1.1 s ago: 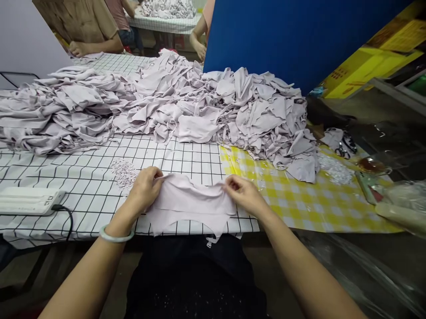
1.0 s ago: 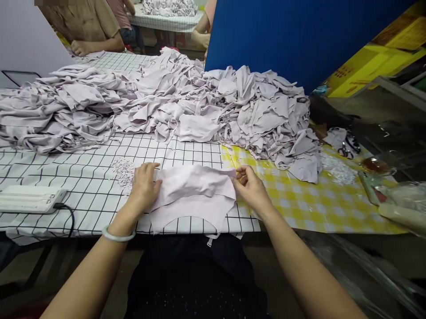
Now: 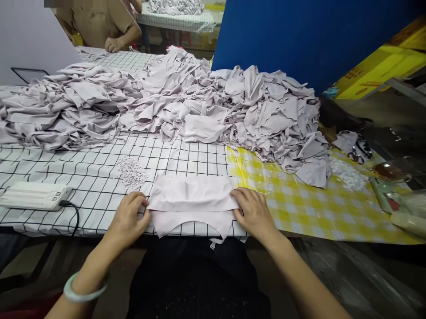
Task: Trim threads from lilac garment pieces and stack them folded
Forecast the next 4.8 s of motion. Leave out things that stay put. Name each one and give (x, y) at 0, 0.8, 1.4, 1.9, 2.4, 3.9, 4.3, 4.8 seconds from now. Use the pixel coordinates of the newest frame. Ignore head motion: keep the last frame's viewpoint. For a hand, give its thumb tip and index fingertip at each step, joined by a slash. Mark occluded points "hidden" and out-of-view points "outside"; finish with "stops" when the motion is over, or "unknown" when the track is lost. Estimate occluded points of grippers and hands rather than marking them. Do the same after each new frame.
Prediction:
lilac strapped garment: (193, 201) (197, 188) (189, 192) (190, 193) (191, 195) (197, 191) (189, 185) (185, 184)
left hand: (146, 205)/(147, 206) (191, 192)/(201, 188) (218, 221)/(228, 222) (227, 224)/(229, 226) (270, 212)/(268, 219) (225, 224)/(230, 224) (214, 200)/(219, 200) (209, 188)/(213, 191)
right hand: (239, 204)/(232, 194) (225, 246)/(224, 242) (223, 237)/(217, 237) (278, 261)/(268, 256) (274, 203)/(269, 200) unknown

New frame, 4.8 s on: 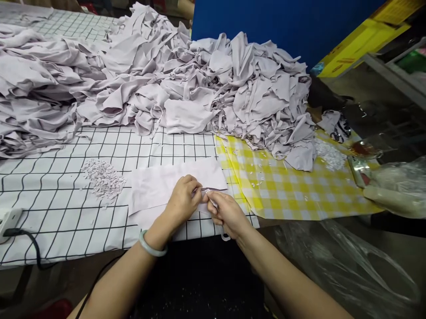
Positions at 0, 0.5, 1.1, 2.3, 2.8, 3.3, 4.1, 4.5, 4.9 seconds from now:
lilac strapped garment: (170, 187) (169, 187) (167, 186) (172, 187) (182, 195) (175, 204) (154, 209) (159, 213) (175, 196)
left hand: (199, 188)/(203, 191) (200, 188)/(202, 191) (199, 186)/(201, 191) (201, 194)/(204, 189) (145, 193)/(155, 184) (135, 254)/(153, 247) (144, 251)/(151, 253) (136, 238)/(140, 241) (160, 214)/(164, 212)
right hand: (207, 193)/(205, 200) (206, 188)/(205, 194) (207, 188)/(205, 195) (225, 227)/(225, 243) (202, 217)/(199, 198) (144, 290)/(146, 300) (150, 184)/(153, 181) (134, 244)/(140, 258) (169, 220)/(170, 228)

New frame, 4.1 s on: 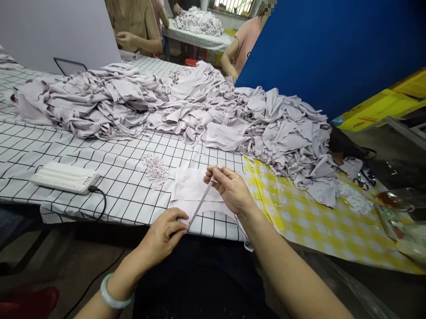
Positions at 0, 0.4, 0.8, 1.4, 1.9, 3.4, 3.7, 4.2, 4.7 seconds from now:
lilac strapped garment: (203, 192) (213, 193) (214, 190) (214, 184) (214, 184) (314, 241) (310, 212) (301, 211) (300, 209)
left hand: (185, 227)/(190, 230) (193, 206)/(195, 210) (198, 202)/(203, 201) (199, 191)/(199, 195) (199, 192)/(199, 196) (267, 194)/(256, 175) (283, 184)/(282, 177) (294, 207)/(292, 190) (289, 208)/(284, 186)
right hand: (212, 169)/(208, 171) (193, 210)/(191, 224) (209, 207)/(207, 215) (207, 195)/(204, 198) (206, 196)/(203, 199) outside (360, 211)/(357, 209) (320, 213)/(321, 200) (324, 218)/(332, 209)

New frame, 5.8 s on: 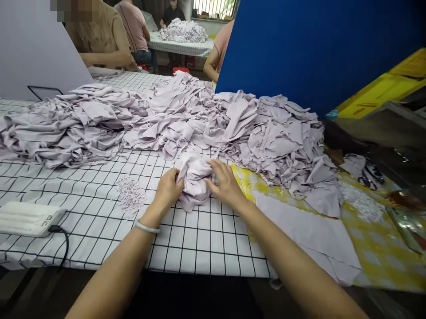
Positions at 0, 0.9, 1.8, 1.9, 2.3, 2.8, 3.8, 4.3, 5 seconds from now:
lilac strapped garment: (194, 178) (171, 184) (190, 229) (190, 227) (200, 222) (198, 223) (207, 217) (199, 225) (203, 221)
left hand: (184, 180)/(182, 175) (162, 177)/(165, 176) (167, 211)/(172, 194) (177, 197)/(184, 191) (161, 218)/(164, 215) (175, 204)/(170, 205) (175, 200)/(168, 196) (180, 248)/(180, 254) (169, 210)/(168, 207)
right hand: (205, 180)/(203, 169) (175, 176)/(172, 173) (202, 237)/(208, 230) (211, 240)/(211, 238) (243, 238)/(238, 216) (250, 223)/(255, 229) (245, 203)/(248, 198) (227, 279)/(226, 285) (237, 205)/(238, 203)

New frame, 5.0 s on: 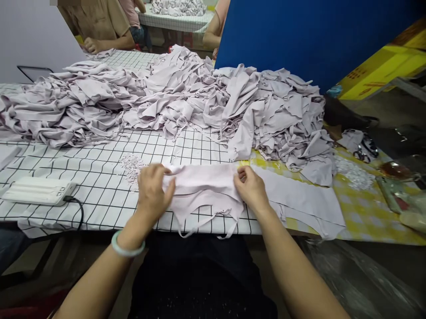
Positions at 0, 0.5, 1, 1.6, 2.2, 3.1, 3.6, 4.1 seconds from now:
left hand: (172, 179)/(170, 176) (174, 225)/(173, 232) (177, 203)/(172, 182) (169, 178)/(167, 182) (221, 243)/(219, 243) (246, 223)/(249, 226) (245, 222)/(244, 228) (253, 215)/(252, 216)
right hand: (235, 176)/(236, 174) (241, 192)/(236, 196) (243, 189)/(246, 192) (239, 175)/(244, 174) (226, 240)/(224, 236) (257, 216)/(251, 225) (300, 173)/(295, 177) (252, 222)/(242, 212)

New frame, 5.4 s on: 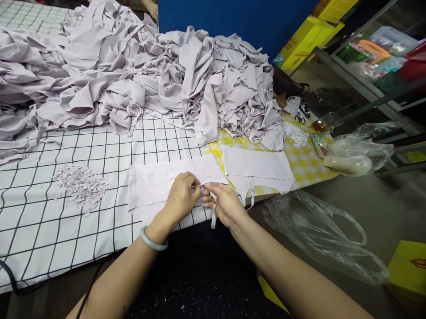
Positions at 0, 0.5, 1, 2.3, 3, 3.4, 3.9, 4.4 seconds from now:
lilac strapped garment: (168, 185) (168, 184) (168, 183) (169, 182) (172, 184) (185, 192) (177, 202) (164, 206)
left hand: (197, 186)/(199, 189) (197, 184)/(199, 187) (196, 184)/(200, 187) (197, 184)/(199, 187) (196, 190)/(204, 186) (167, 185)/(178, 181) (155, 246)/(164, 237) (161, 232)/(165, 222)
right hand: (204, 183)/(207, 186) (203, 182)/(205, 184) (205, 182)/(205, 184) (204, 181)/(207, 184) (216, 216)/(214, 207) (224, 240)/(220, 235) (178, 272)/(170, 275) (179, 209)/(176, 211)

